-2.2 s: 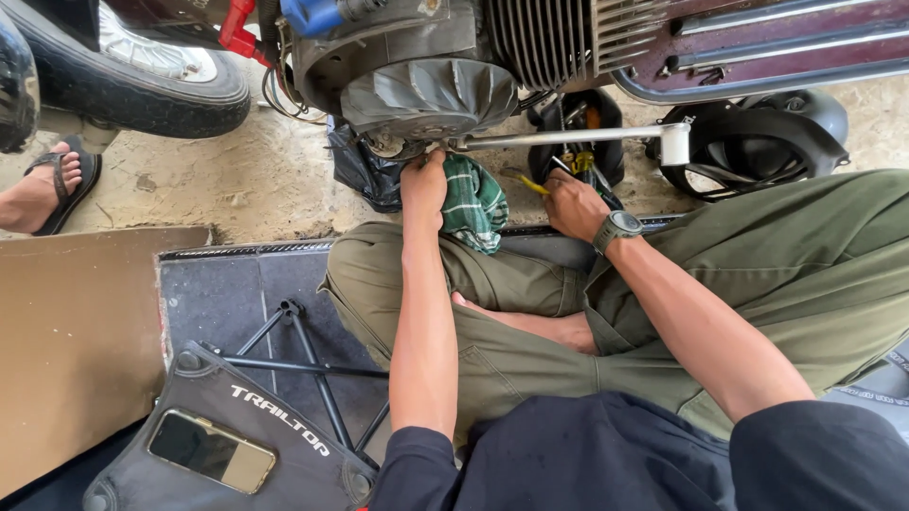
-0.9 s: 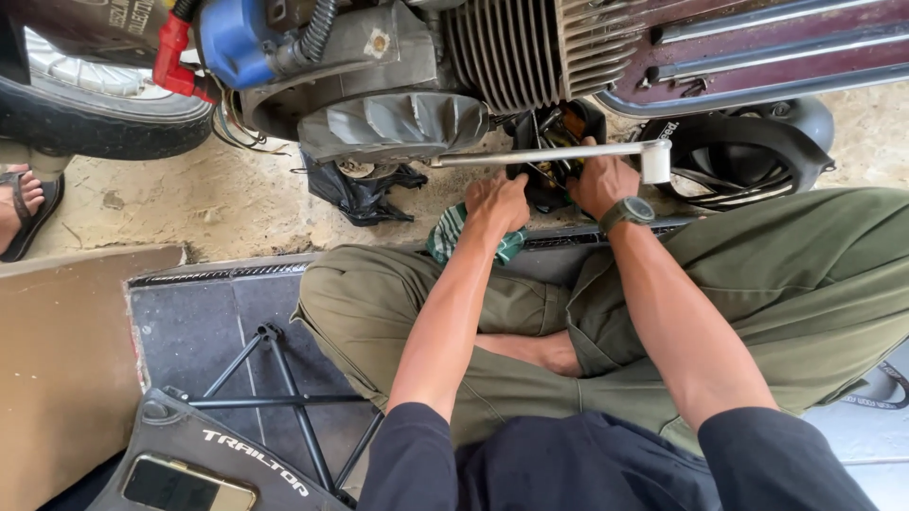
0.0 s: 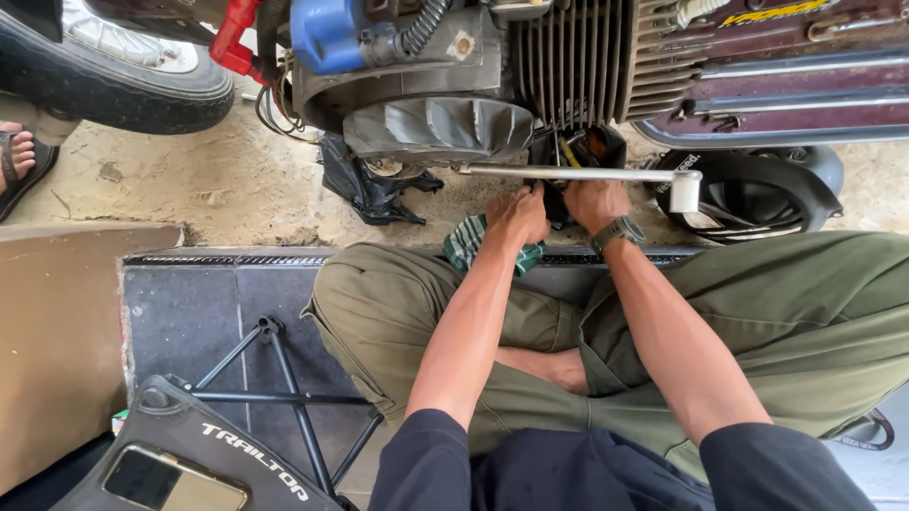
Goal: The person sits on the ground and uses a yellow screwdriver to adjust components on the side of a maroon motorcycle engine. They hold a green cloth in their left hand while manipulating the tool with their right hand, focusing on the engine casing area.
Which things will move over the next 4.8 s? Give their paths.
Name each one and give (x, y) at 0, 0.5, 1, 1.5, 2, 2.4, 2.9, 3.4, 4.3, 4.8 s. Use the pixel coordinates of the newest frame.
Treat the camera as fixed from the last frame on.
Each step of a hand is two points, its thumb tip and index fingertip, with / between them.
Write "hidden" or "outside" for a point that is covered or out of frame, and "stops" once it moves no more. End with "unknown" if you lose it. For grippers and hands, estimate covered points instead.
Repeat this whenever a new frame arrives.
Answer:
yellow-handled brush tool: (570, 155) (548, 155) (570, 150) (582, 147) (569, 189) (561, 192) (573, 180) (558, 189) (577, 159) (606, 142)
left hand: (543, 215)/(539, 184) (542, 210)/(533, 197) (542, 217)/(542, 202) (534, 216)/(536, 178) (535, 220)/(538, 178) (541, 201)/(531, 177) (541, 210)/(536, 176) (527, 206)/(529, 168) (538, 200)/(529, 161) (538, 205)/(555, 165)
right hand: (578, 193)/(587, 194) (556, 195)/(564, 190) (577, 184)/(595, 157) (588, 175)/(589, 156) (570, 202)/(566, 176) (566, 209)/(560, 180) (572, 199)/(570, 183) (567, 203)/(565, 186) (596, 163)/(595, 167) (626, 160)/(634, 156)

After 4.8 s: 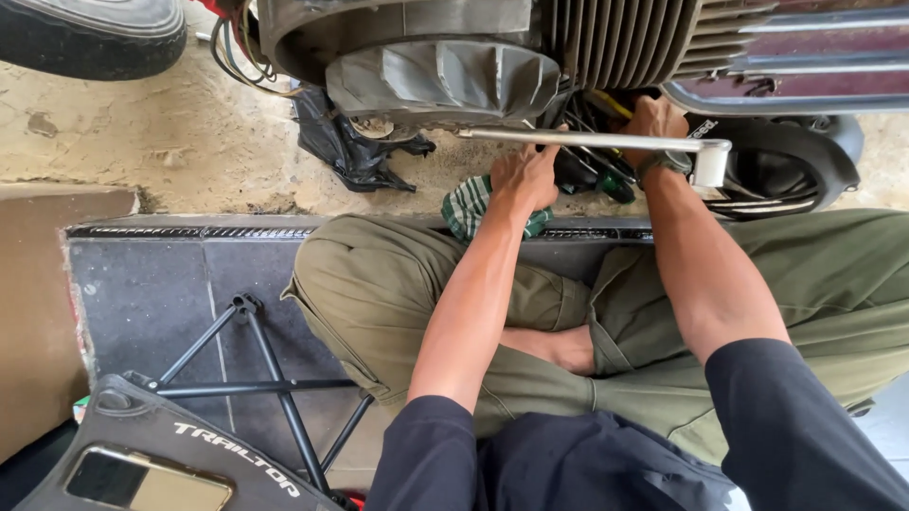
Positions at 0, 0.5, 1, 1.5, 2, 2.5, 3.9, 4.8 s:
yellow-handled brush tool: (614, 105) (615, 105) (591, 102) (588, 100) (619, 112) hidden (582, 136) (607, 129)
left hand: (542, 175)/(563, 131) (540, 175)/(562, 121) (557, 157)/(545, 136) (547, 170)/(540, 137) (548, 170)/(545, 140) (538, 171)/(539, 146) (544, 207)/(535, 208) (552, 202)/(557, 165)
right hand: (634, 127)/(642, 122) (618, 115)/(637, 110) (590, 143)/(592, 143) (578, 115)/(585, 120) (593, 130)/(596, 139) (624, 139)/(618, 156) (563, 186)/(608, 135) (584, 159)/(620, 141)

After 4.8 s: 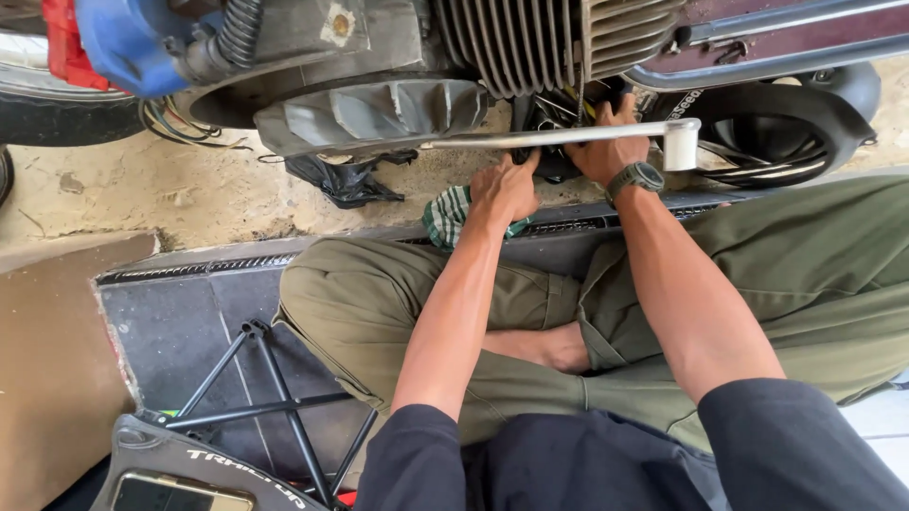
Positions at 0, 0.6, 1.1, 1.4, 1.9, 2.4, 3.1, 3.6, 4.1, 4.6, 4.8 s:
green plaid cloth: (454, 214) (454, 213) (458, 210) (452, 212) (487, 234) (395, 223) (527, 212) (522, 205) stops
yellow-handled brush tool: (585, 108) (570, 111) (561, 107) (582, 98) (555, 153) (526, 189) (579, 98) (575, 98) (587, 99) (600, 98) (601, 100)
silver three-way socket wrench: hidden hidden hidden hidden (544, 121) (544, 121) (544, 121) (544, 121) (544, 121) (580, 111) (588, 111)
left hand: (534, 193)/(538, 153) (534, 175)/(521, 165) (527, 188)/(543, 144) (525, 179)/(544, 138) (498, 178)/(488, 176) (317, 197)/(335, 186) (545, 150)/(523, 169) (517, 147)/(514, 167) (518, 145)/(516, 167) (521, 147)/(515, 160) (513, 149)/(510, 154)
right hand: (566, 143)/(601, 118) (558, 152)/(597, 125) (568, 146)/(585, 113) (580, 137)/(601, 109) (562, 174)/(571, 165) (542, 208)/(537, 187) (554, 164)/(566, 140) (553, 148)/(561, 130) (555, 156)/(575, 130) (570, 131)/(594, 117) (577, 126)/(593, 127)

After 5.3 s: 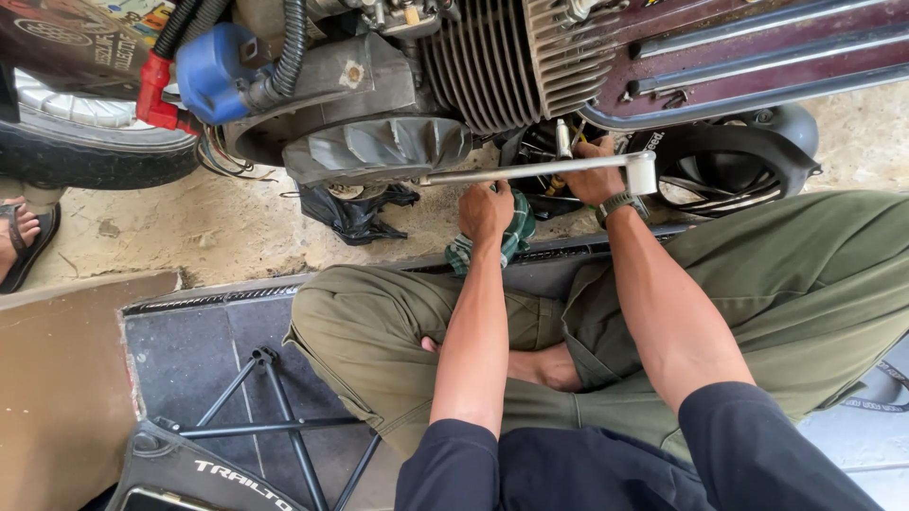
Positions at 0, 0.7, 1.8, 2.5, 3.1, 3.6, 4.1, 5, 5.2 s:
green plaid cloth: (508, 233) (463, 241) (462, 235) (463, 240) (503, 226) (498, 221) (472, 241) (386, 222) (382, 219)
yellow-handled brush tool: (578, 138) (578, 135) (578, 137) hidden hidden hidden (548, 186) (487, 182) (461, 164)
silver three-way socket wrench: (562, 146) (561, 149) (560, 147) (557, 143) (542, 147) (544, 155) (552, 160) (561, 173) (561, 173)
small silver metal part: hidden hidden hidden hidden hidden hidden (407, 206) (278, 178) (276, 171)
left hand: (499, 182)/(498, 185) (517, 178)/(504, 169) (529, 191)/(515, 198) (522, 180)/(509, 173) (509, 179)/(509, 180) (470, 181)/(474, 194) (439, 197)/(431, 220) (292, 191)/(307, 185) (296, 183)/(312, 185)
right hand: (563, 167)/(575, 167) (560, 170)/(573, 170) (572, 166)/(575, 167) (565, 155)/(570, 162) (585, 171)/(582, 178) (565, 213)/(562, 204) (563, 218)/(559, 200) (503, 213)/(500, 196) (472, 194)/(471, 182)

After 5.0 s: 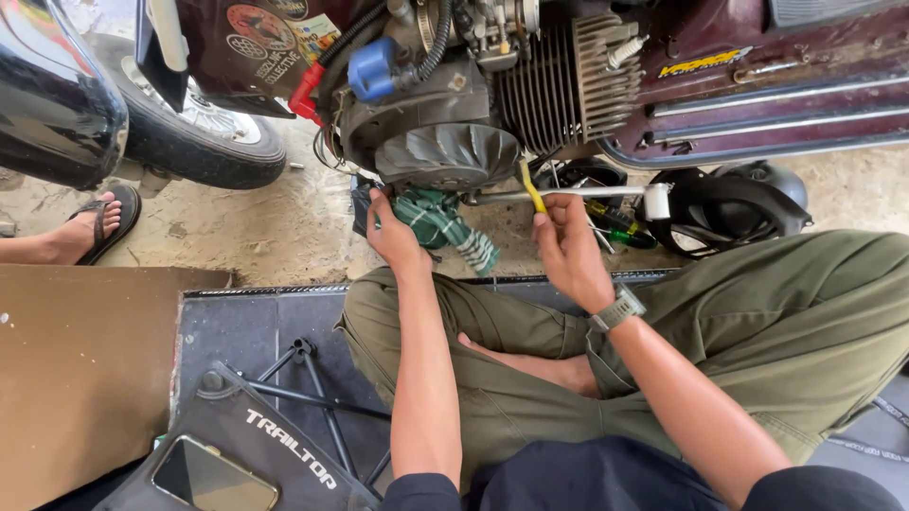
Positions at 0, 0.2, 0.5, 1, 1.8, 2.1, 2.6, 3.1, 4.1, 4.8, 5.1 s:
yellow-handled brush tool: (534, 192) (514, 176) (505, 186) (503, 187) (492, 176) (488, 186) (487, 190) (491, 174) stops
right hand: (545, 217)/(543, 204) (521, 200)/(520, 192) (508, 207)/(507, 206) (505, 209)/(505, 208) (492, 200)/(494, 202) (488, 212)/(492, 215) (485, 216)/(487, 220) (491, 200)/(493, 202) (502, 197)/(500, 205) stops

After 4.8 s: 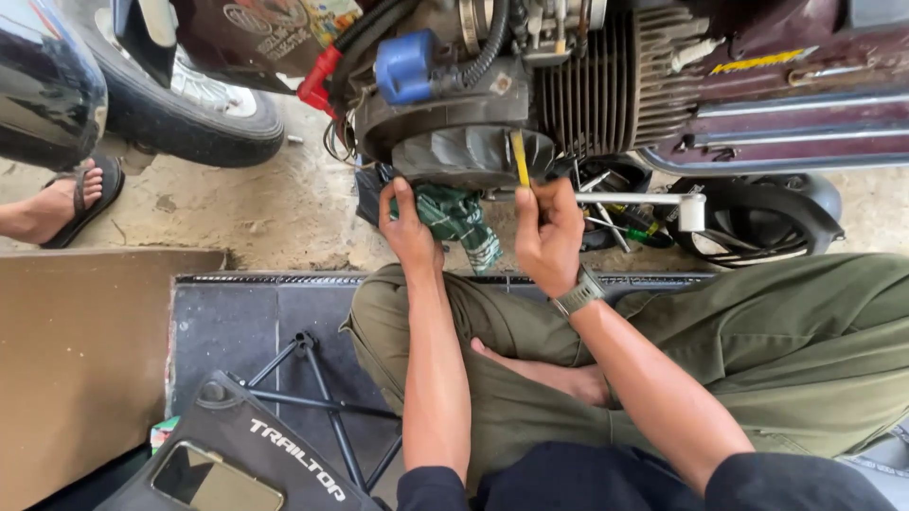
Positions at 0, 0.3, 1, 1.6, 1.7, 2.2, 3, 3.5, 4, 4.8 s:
yellow-handled brush tool: (521, 163) (522, 169) (519, 164) (521, 174) (518, 165) (518, 201) (515, 200) (514, 208) (517, 203) (524, 181)
right hand: (528, 192)/(526, 203) (531, 198)/(526, 207) (523, 192)/(523, 201) (524, 202)/(523, 211) (517, 194)/(511, 205) (522, 199)/(514, 208) (519, 197)/(512, 205) (519, 209)/(513, 217) (521, 202)/(515, 213) (531, 206)/(524, 214)

